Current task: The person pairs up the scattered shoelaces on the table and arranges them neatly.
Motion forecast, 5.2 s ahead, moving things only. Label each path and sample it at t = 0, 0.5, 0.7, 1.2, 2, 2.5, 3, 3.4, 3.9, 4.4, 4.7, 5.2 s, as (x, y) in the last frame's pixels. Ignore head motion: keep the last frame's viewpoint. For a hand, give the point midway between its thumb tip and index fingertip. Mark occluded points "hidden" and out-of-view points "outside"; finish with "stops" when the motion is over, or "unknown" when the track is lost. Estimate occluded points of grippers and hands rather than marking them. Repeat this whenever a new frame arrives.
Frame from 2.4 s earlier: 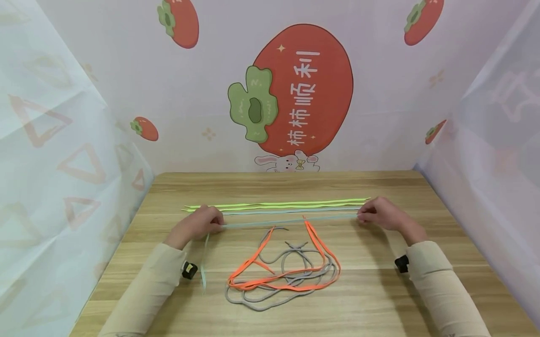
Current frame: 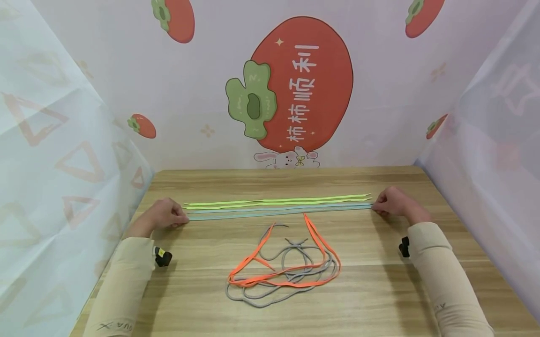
orange shoelace: (273, 275) (273, 275) (273, 275) (273, 275) (273, 275) (273, 275) (273, 275) (290, 274) (289, 268) (282, 262) (277, 260) (265, 254)
left hand: (179, 223) (182, 222) (183, 222) (175, 223) (217, 227) (265, 259) (276, 276) (284, 279) (282, 274) (264, 267) (245, 267) (229, 263)
right hand: (373, 211) (373, 211) (374, 211) (376, 209) (334, 216) (304, 255) (300, 270) (295, 276) (294, 271) (303, 266) (311, 262) (328, 255)

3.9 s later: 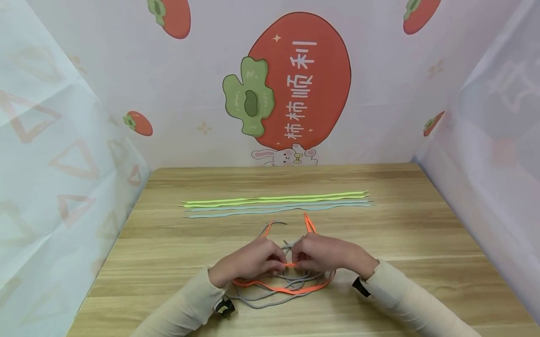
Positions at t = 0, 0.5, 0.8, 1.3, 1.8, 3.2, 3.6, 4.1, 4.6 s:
orange shoelace: (288, 265) (280, 258) (275, 257) (264, 251) (259, 248) (268, 233) (276, 230) (278, 221) (277, 201)
left hand: (281, 271) (262, 265) (244, 264) (227, 260) (222, 258) (184, 247) (167, 244) (161, 233) (167, 209)
right hand: (292, 268) (301, 263) (309, 259) (326, 251) (340, 244) (367, 226) (378, 222) (388, 216) (379, 199)

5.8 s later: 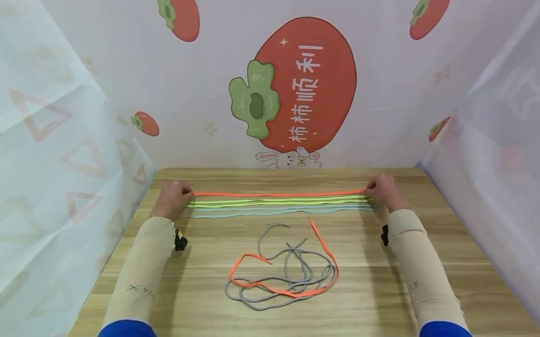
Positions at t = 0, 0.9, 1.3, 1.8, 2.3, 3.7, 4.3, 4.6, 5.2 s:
orange shoelace: (294, 295) (294, 295) (294, 295) (294, 295) (286, 292) (283, 262) (279, 244) (276, 236) (268, 229)
left hand: (187, 195) (176, 202) (210, 225) (263, 288) (277, 296) (256, 264) (241, 247) (232, 239) (219, 233)
right hand: (365, 193) (365, 192) (334, 220) (296, 277) (286, 294) (289, 267) (306, 249) (315, 241) (331, 231)

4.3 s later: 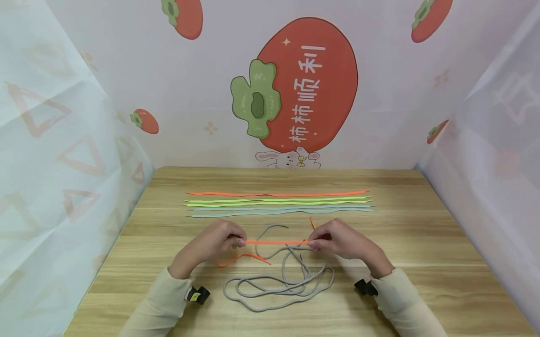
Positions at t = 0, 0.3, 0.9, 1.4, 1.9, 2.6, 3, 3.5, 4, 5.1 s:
orange shoelace: (278, 243) (275, 236) (267, 229) (261, 227) (266, 224) (278, 221) (279, 220) (277, 209) (277, 189) (277, 189)
left hand: (240, 247) (232, 239) (218, 233) (212, 234) (203, 233) (189, 230) (179, 229) (166, 214) (174, 192) (184, 187)
right hand: (305, 249) (315, 241) (331, 232) (341, 227) (353, 222) (366, 218) (371, 216) (375, 205) (372, 189) (364, 189)

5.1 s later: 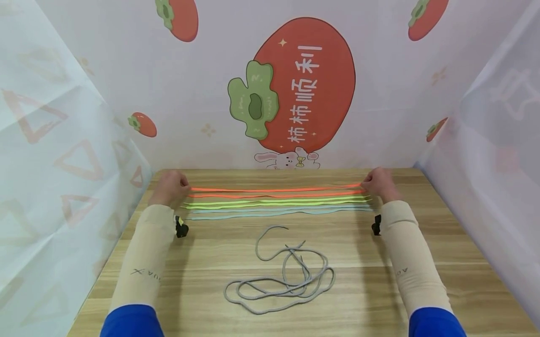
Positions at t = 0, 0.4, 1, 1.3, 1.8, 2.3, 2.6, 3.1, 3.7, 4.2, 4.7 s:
gray shoelace: (276, 293) (276, 293) (276, 293) (276, 293) (276, 293) (276, 293) (276, 293) (276, 293) (276, 293) (280, 289) (326, 239)
left hand: (184, 189) (183, 192) (173, 191) (179, 191) (230, 222) (269, 249) (279, 255) (281, 248) (270, 242) (247, 245) (219, 249)
right hand: (364, 189) (363, 190) (365, 186) (353, 184) (318, 219) (290, 246) (286, 251) (281, 248) (283, 245) (300, 247) (325, 247)

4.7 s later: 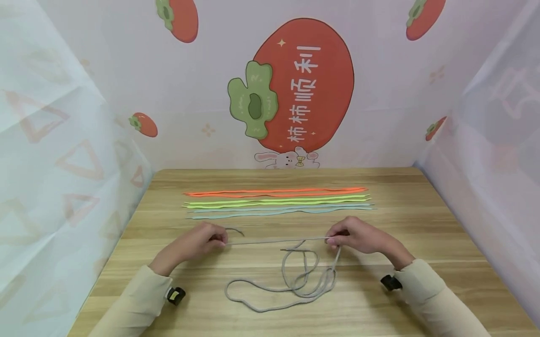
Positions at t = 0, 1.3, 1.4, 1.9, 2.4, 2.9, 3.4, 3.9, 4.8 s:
gray shoelace: (325, 238) (284, 232) (284, 233) (286, 230) (288, 224) (287, 220) stops
left hand: (219, 248) (163, 242) (161, 241) (158, 239) (153, 237) (139, 230) (143, 226) (148, 229) (155, 228)
right hand: (325, 245) (385, 232) (389, 232) (414, 227) (421, 214) (426, 211) (427, 213) (424, 213) (421, 211)

